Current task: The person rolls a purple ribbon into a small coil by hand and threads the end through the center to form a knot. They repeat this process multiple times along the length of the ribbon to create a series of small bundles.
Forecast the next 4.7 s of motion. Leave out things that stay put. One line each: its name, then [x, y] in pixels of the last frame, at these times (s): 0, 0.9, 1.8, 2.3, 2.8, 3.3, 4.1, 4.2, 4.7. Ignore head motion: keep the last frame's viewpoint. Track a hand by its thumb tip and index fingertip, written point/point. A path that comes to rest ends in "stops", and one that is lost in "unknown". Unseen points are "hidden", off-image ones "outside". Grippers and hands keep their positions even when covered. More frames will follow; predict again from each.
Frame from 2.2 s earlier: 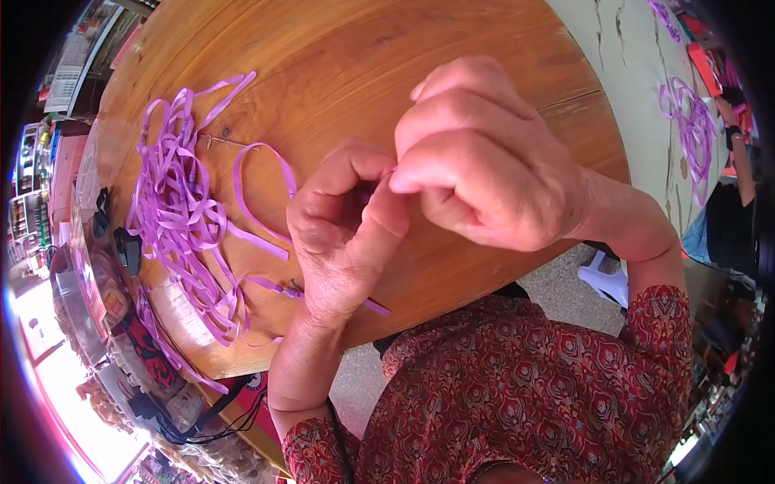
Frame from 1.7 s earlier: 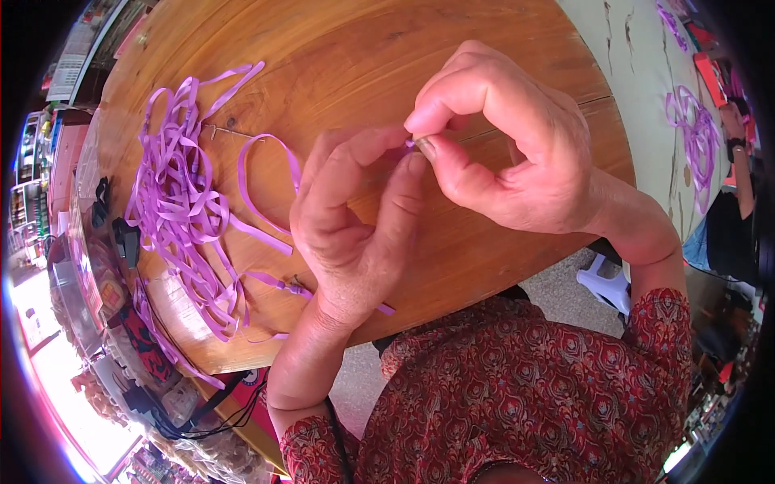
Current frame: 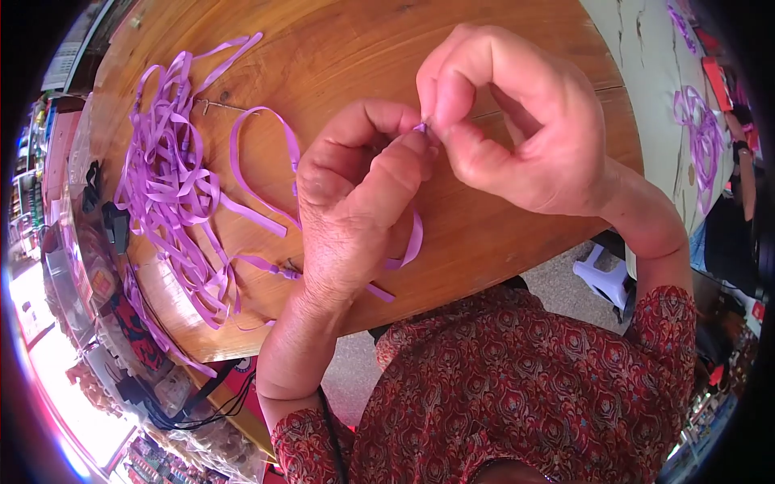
purple ribbon with knots: [291, 143] [279, 124] [281, 123] [283, 122] [265, 114] [258, 171] [415, 96] [413, 89] [348, 115]
left hand: [416, 140]/[421, 120] [400, 126]/[411, 104] [410, 129]/[412, 107] [407, 130]/[404, 116] [353, 114]/[385, 99] [131, 145]/[158, 90] [56, 243]/[54, 228] [66, 252]/[66, 240] [160, 147]/[117, 143]
right hand: [452, 125]/[454, 118] [438, 97]/[417, 71] [449, 96]/[443, 93] [446, 111]/[446, 110] [428, 105]/[385, 81] [406, 318]/[333, 265] [519, 95]/[499, 74] [537, 88]/[516, 70] [568, 73]/[554, 61]

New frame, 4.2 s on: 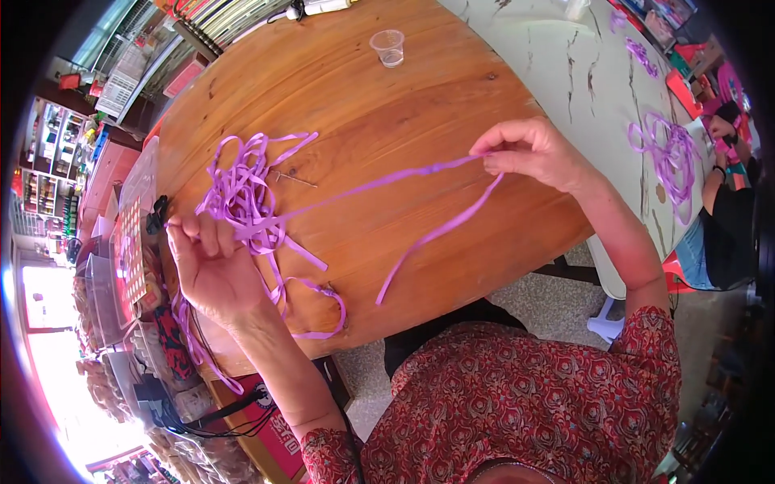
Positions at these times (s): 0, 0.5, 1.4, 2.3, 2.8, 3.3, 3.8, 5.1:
purple ribbon with knots: [406, 173] [376, 192] [372, 190] [464, 168] [459, 170] [457, 212] [456, 218] [456, 219]
left hand: [170, 232]/[177, 223] [247, 193]/[216, 181] [446, 161]/[442, 146] [443, 170]/[443, 165] [445, 173]/[444, 169] [450, 165]/[448, 157] [452, 167]/[450, 161] [461, 172]/[460, 175]
right hand: [493, 163]/[479, 153] [521, 146]/[510, 140] [482, 169]/[468, 154] [489, 181]/[476, 147] [493, 171]/[487, 161] [494, 160]/[468, 142] [467, 164]/[449, 147] [475, 169]/[461, 143]

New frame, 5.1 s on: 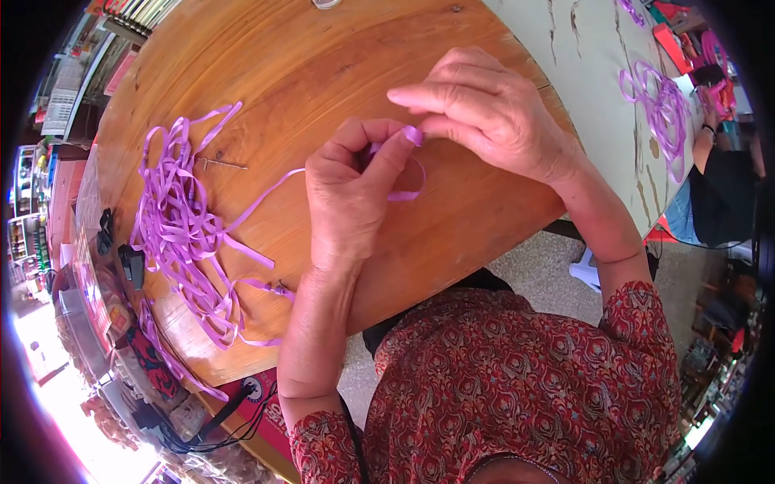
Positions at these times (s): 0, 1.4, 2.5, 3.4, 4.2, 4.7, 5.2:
purple ribbon with knots: [406, 196] [422, 188] [420, 203] [407, 201] [406, 201] [399, 204] [333, 168]
left hand: [407, 132]/[407, 135] [381, 139]/[388, 130] [401, 139]/[412, 141] [390, 142]/[399, 147] [392, 140]/[396, 146] [398, 143]/[395, 139] [242, 190]/[233, 175]
right hand: [427, 125]/[405, 95] [419, 136]/[413, 122] [445, 112]/[442, 106] [445, 129]/[444, 119] [437, 153]/[442, 130] [442, 113]/[445, 102] [482, 48]/[468, 32]

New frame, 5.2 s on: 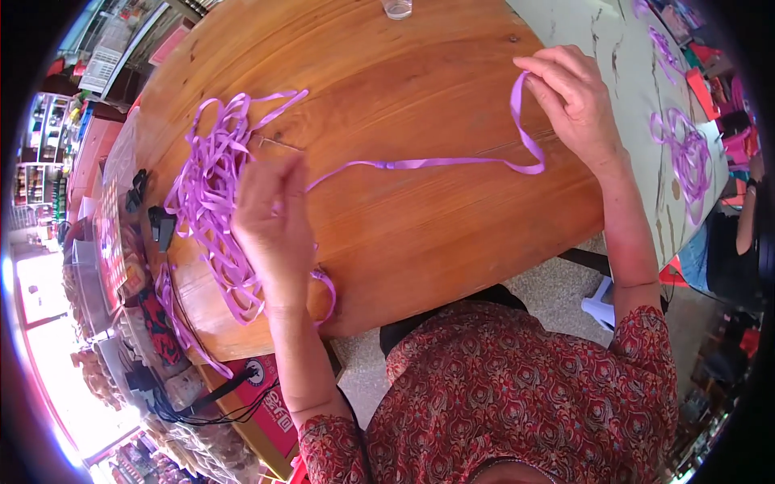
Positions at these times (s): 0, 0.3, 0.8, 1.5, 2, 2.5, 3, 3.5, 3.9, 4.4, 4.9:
purple ribbon with knots: [387, 165] [410, 167] [410, 183] [435, 175] [446, 159] [469, 168] [457, 158] [455, 166] [455, 162] [416, 186] [429, 256]
left hand: [302, 167]/[297, 151] [380, 172]/[382, 154] [408, 182]/[417, 173] [327, 218]/[321, 213] [243, 246]/[238, 240] [270, 232]/[264, 226] [268, 238]/[261, 234] [257, 249]/[253, 245] [275, 231]/[263, 219] [377, 235]/[355, 193] [428, 277]/[377, 156]
right hand: [533, 79]/[524, 64] [478, 130]/[460, 107] [438, 196]/[419, 172] [593, 131]/[600, 127] [664, 114]/[663, 106] [725, 116]/[724, 102] [718, 103]/[719, 102] [708, 103]/[706, 94] [651, 90]/[643, 68] [466, 211]/[454, 173] [447, 285]/[416, 245]

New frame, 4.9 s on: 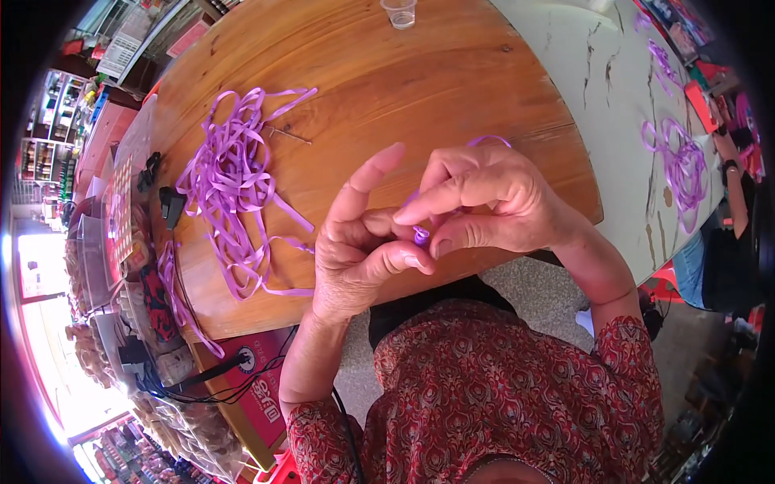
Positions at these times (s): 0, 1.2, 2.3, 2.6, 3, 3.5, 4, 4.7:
purple ribbon with knots: [420, 234] [413, 212] [428, 192] [424, 196] [419, 202] stops
left hand: [418, 251]/[380, 148] [408, 225]/[407, 207] [403, 170]/[408, 159] [410, 171]/[407, 156] [409, 168]/[404, 151] [412, 177]/[407, 165] [416, 179]/[408, 159] [421, 183]/[412, 163]
right hand: [435, 260]/[409, 220] [429, 219]/[414, 197] [441, 147]/[425, 138] [436, 154]/[420, 143] [431, 166]/[414, 147] [426, 172]/[420, 153] [432, 164]/[429, 151] [428, 177]/[433, 171]

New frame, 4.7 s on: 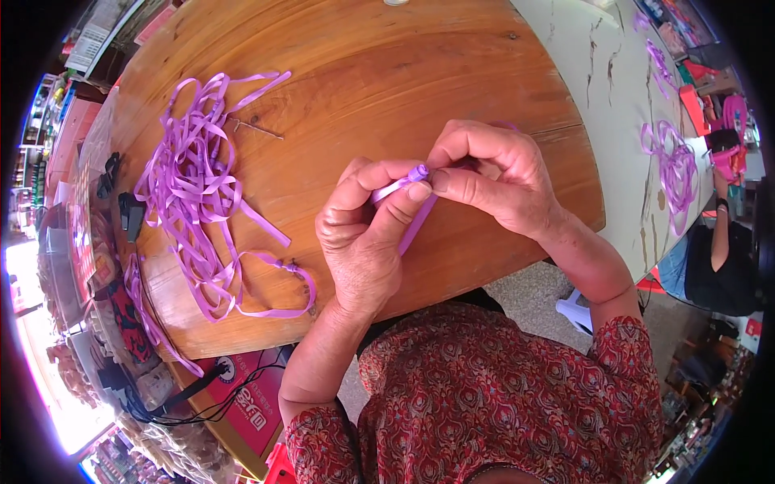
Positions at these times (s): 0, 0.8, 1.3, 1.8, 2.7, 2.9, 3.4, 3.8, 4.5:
purple ribbon with knots: [420, 218] [423, 214] [431, 201] [425, 181] [409, 100] [399, 202] [371, 224] [446, 241] [441, 208]
left hand: [424, 190]/[414, 167] [397, 180]/[408, 171] [395, 174]/[397, 140] [419, 161]/[423, 140] [392, 127]/[389, 105] [357, 139]/[358, 122] [200, 140]/[221, 132] [382, 181]/[394, 155] [417, 183]/[424, 165]
right hand: [433, 184]/[439, 176] [439, 169]/[427, 153] [443, 153]/[429, 138] [441, 157]/[420, 144] [445, 116]/[421, 93] [407, 124]/[385, 103] [437, 159]/[406, 118] [499, 172]/[473, 132] [454, 185]/[427, 141]

